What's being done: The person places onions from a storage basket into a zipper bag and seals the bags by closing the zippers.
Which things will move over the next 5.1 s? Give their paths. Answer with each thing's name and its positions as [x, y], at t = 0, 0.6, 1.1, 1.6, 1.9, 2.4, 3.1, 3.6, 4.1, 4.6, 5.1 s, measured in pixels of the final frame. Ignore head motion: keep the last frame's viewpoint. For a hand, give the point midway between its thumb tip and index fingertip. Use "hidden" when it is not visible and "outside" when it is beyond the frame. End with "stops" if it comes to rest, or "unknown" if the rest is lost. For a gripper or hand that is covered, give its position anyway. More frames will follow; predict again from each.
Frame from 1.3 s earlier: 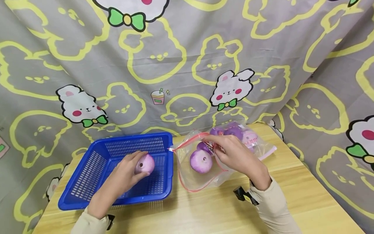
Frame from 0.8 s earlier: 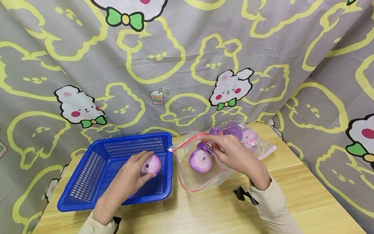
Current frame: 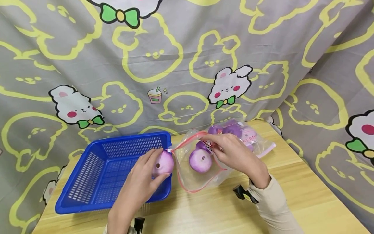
purple onion: [164, 164] [176, 168] [186, 170] [189, 176] [190, 176] [194, 179] stops
clear bag with red zipper: [203, 162] [202, 163] [203, 164] [202, 165] [202, 165] [202, 165] [202, 166] [203, 166] [204, 167] [207, 171] [204, 197]
left hand: [166, 163] [181, 171] [191, 172] [189, 172] [187, 172] [184, 174] [166, 169] [170, 181] [171, 171] [173, 162] [153, 168]
right hand: [207, 142] [204, 145] [203, 146] [203, 146] [203, 146] [203, 146] [205, 145] [204, 144] [203, 146] [211, 146] [233, 190]

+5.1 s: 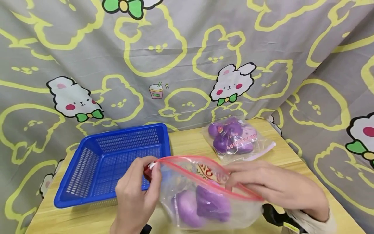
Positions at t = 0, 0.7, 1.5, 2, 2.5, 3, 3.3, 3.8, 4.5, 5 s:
clear bag with red zipper: [207, 195] [200, 176] [214, 174] [199, 182] [195, 186] stops
left hand: [157, 165] [146, 161] [174, 185] [169, 182] [167, 186] stops
right hand: [236, 189] [236, 150] [176, 179] [169, 182] [171, 181] [174, 177] [177, 176] [182, 177] [190, 174] [195, 173]

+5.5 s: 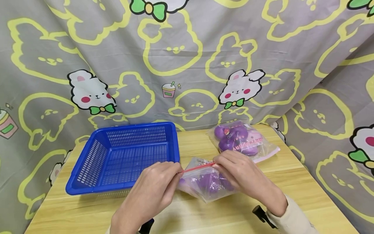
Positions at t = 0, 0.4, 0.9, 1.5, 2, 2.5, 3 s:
clear bag with red zipper: [209, 179] [210, 179] [211, 179] [213, 179] [213, 179] [214, 177] [214, 174]
left hand: [182, 177] [183, 177] [182, 177] [181, 176] [179, 175] [176, 172] [172, 159]
right hand: [214, 167] [220, 167] [226, 167] [236, 166] [243, 165] [253, 164] [255, 163]

